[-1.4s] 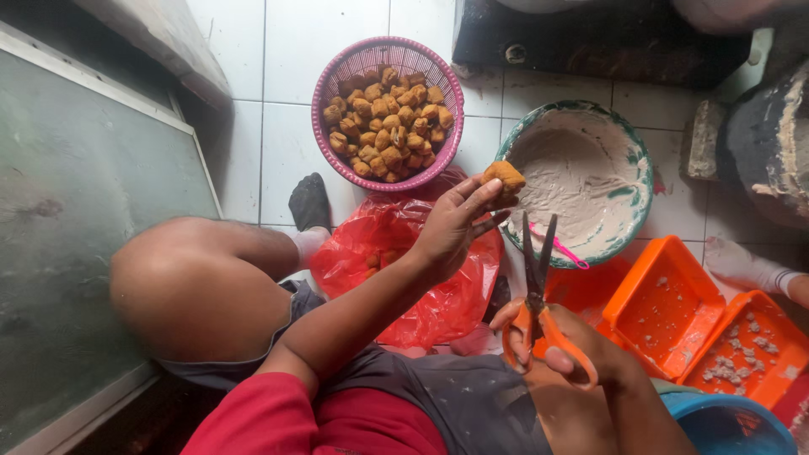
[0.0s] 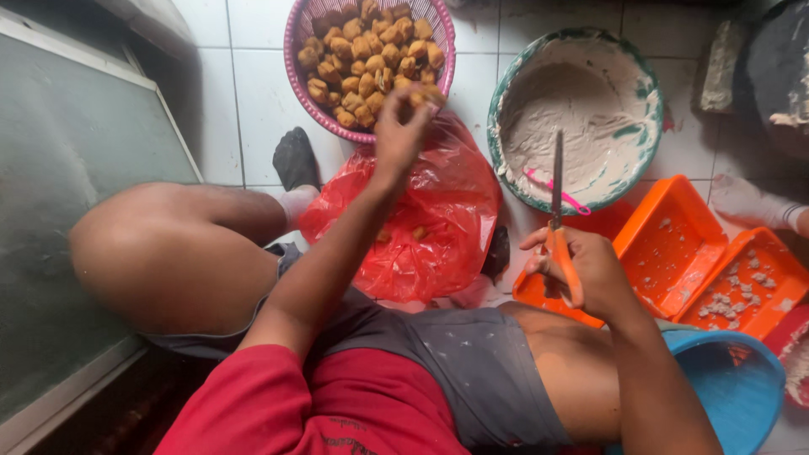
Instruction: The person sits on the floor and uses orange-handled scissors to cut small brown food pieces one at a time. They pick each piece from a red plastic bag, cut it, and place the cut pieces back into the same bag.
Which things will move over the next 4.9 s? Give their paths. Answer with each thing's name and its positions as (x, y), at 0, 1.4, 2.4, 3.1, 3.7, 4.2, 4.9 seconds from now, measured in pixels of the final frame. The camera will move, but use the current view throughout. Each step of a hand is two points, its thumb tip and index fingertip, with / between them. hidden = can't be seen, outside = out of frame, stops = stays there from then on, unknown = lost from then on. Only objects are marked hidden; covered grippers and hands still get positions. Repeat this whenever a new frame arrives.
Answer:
orange-handled scissors: (555, 227) (555, 245) (536, 258) (545, 242) (550, 223) (583, 213) (530, 260)
brown fried food piece: hidden hidden (528, 142) (541, 188) hidden hidden hidden
brown fried food piece: hidden hidden (489, 155) (512, 193) (497, 145) (540, 214) (523, 178)
left hand: (431, 106)/(424, 87) (387, 223)/(399, 201) (508, 149)/(528, 135) (543, 214)/(558, 177) (490, 143)/(506, 122) (536, 206)/(558, 182) (516, 178)/(522, 140)
right hand: (532, 258)/(526, 249) (534, 271)/(527, 260) (561, 310)/(496, 282) (518, 271)/(525, 247) (527, 254)/(522, 246) (540, 232)/(535, 227) (546, 312)/(492, 286)

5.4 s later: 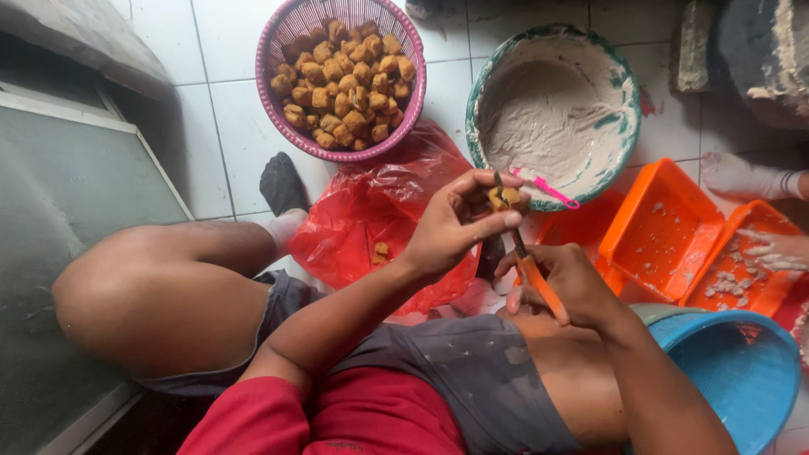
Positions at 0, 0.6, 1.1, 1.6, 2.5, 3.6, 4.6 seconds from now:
orange-handled scissors: (522, 254) (571, 241) (557, 255) (548, 257) (528, 258) (520, 267) (564, 231)
brown fried food piece: hidden hidden hidden hidden (450, 175) (506, 220) hidden
brown fried food piece: hidden hidden hidden hidden hidden (482, 237) (529, 232)
left hand: (508, 219)/(513, 184) (413, 167)/(406, 162) (382, 264)/(383, 258) (407, 283)/(405, 272) (459, 190)/(469, 173) (514, 238)/(527, 214) (521, 233)/(536, 213)
right hand: (513, 290)/(504, 276) (543, 282)/(537, 262) (536, 286)/(528, 270) (524, 295)/(520, 275) (518, 298)/(504, 286) (511, 307)/(502, 290) (529, 253)/(529, 250)

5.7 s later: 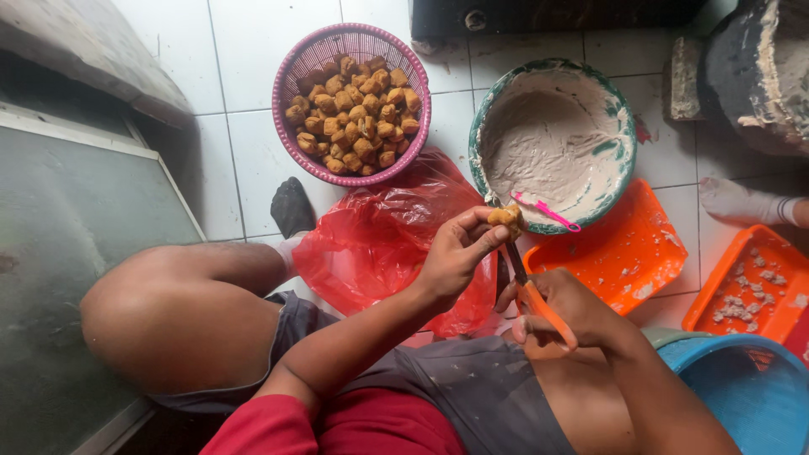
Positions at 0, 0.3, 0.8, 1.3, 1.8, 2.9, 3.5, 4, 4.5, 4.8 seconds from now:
orange-handled scissors: (523, 281) (524, 276) (566, 254) (590, 261) (584, 263) (576, 261) (571, 261) (589, 262) (583, 247) (569, 252)
brown fried food piece: (506, 219) (498, 213) (367, 122) hidden hidden hidden hidden hidden hidden hidden
brown fried food piece: hidden hidden hidden hidden hidden hidden (545, 236) (531, 229) (554, 261) (549, 265)
brown fried food piece: hidden hidden hidden hidden hidden hidden (510, 229) (504, 227) (531, 250) (531, 247)
brown fried food piece: hidden hidden hidden hidden hidden hidden (530, 273) (544, 261) hidden hidden
left hand: (503, 231)/(512, 221) (489, 218)/(512, 209) (390, 142)/(369, 125) (432, 254)/(433, 238) (417, 269)/(426, 255) (404, 244)/(403, 242) (533, 242)/(553, 221) (535, 237)/(545, 216) (539, 264)/(543, 237) (521, 258)/(529, 236)
right hand: (516, 324)/(508, 312) (522, 314)/(518, 304) (549, 291)/(537, 277) (570, 299)/(556, 280) (564, 298)/(552, 282) (553, 300)/(543, 279) (539, 301)/(536, 272) (548, 284)/(554, 265) (543, 272)/(540, 260) (538, 272)/(543, 263)

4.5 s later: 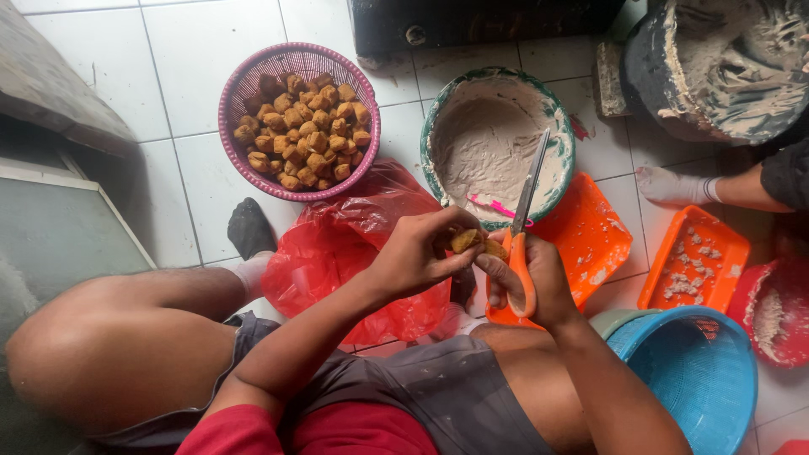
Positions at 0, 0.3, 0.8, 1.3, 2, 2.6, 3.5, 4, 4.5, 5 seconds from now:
orange-handled scissors: (517, 233) (504, 239) (543, 229) (488, 301) (488, 296) (490, 251) (473, 289) (474, 284) (479, 267) (496, 241)
brown fried food piece: (490, 249) (487, 253) (505, 234) (437, 184) (464, 233) (435, 202) (428, 190) (442, 200) (460, 216) (340, 140)
brown fried food piece: (465, 240) (467, 238) (469, 235) (405, 190) (430, 228) (411, 202) (400, 196) (413, 209) (434, 227) (369, 192)
left hand: (474, 253)/(475, 227) (459, 249)/(463, 227) (492, 250)/(497, 226) (420, 186)/(436, 176) (456, 238)/(464, 222) (423, 198)/(429, 193) (419, 195)/(437, 160) (435, 201)/(444, 186) (463, 232)/(464, 206) (371, 157)/(384, 154)
right hand: (482, 260)/(481, 249) (478, 261)/(483, 252) (503, 248)/(503, 235) (537, 356)/(455, 319) (508, 345)/(455, 324) (476, 288)/(475, 279) (504, 342)/(474, 334) (488, 339)/(457, 309) (467, 307)/(465, 292) (471, 276)/(475, 268)

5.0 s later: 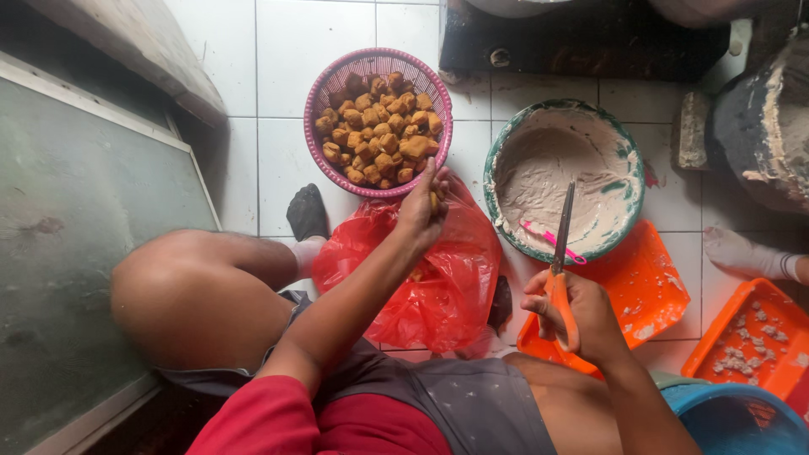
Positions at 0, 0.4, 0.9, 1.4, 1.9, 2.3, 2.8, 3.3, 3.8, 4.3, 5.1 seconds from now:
orange-handled scissors: (556, 270) (565, 265) (547, 290) (534, 308) (537, 312) (538, 308) (534, 293) (541, 281) (536, 292) (538, 301) (536, 290)
brown fried food piece: (434, 200) (512, 251) (504, 196) (512, 209) (506, 199) (533, 243) (521, 234) hidden hidden hidden hidden
brown fried food piece: hidden (523, 273) (486, 229) (495, 237) (493, 233) (516, 275) (481, 229) (456, 196) (502, 195) (531, 233) (523, 229)
left hand: (444, 168)/(455, 167) (526, 250)/(532, 237) (499, 208)/(512, 201) (499, 215)/(516, 214) (493, 207)/(512, 214) (525, 251)/(538, 261) (517, 239)/(539, 238) (449, 176)/(473, 178) (495, 196)/(512, 173) (520, 231)/(530, 205) (520, 231)/(526, 218)
right hand: (525, 300)/(528, 293) (532, 286)/(532, 279) (558, 340)/(514, 312) (574, 361)/(510, 341) (587, 372)/(505, 342) (536, 351)/(509, 335) (524, 330)/(518, 316) (522, 315)/(522, 309) (553, 342)/(510, 321) (551, 356)/(509, 330) (526, 326)/(518, 313)

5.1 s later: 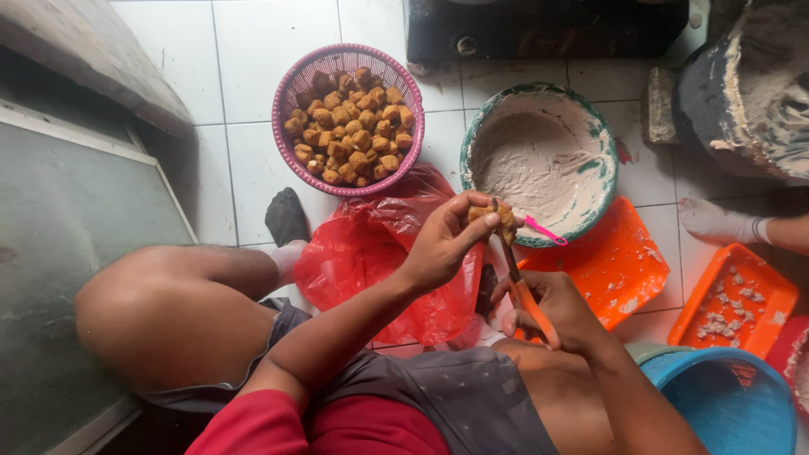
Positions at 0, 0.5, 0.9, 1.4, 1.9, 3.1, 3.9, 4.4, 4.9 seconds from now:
orange-handled scissors: (516, 278) (540, 265) (572, 264) (579, 256) (560, 260) (531, 296) (518, 275) (530, 262) (565, 236)
brown fried food piece: (496, 219) (401, 153) hidden hidden hidden hidden hidden hidden hidden
brown fried food piece: hidden hidden hidden hidden hidden (511, 204) (499, 220) hidden hidden
brown fried food piece: hidden hidden hidden hidden hidden (478, 220) (483, 245) (418, 158) (520, 232)
left hand: (492, 220)/(498, 208) (407, 158)/(401, 145) (404, 268)/(402, 269) (434, 286)/(434, 276) (425, 298)/(425, 288) (498, 213)/(519, 203) (481, 215)/(512, 214) (422, 166)/(432, 173) (524, 241)/(540, 213)
right hand: (509, 315)/(500, 303) (525, 303)/(519, 293) (554, 301)/(545, 285) (558, 292)/(545, 275) (540, 294)/(531, 280) (556, 359)/(504, 328) (513, 316)/(505, 300) (515, 295)/(514, 289) (533, 257)/(529, 255)

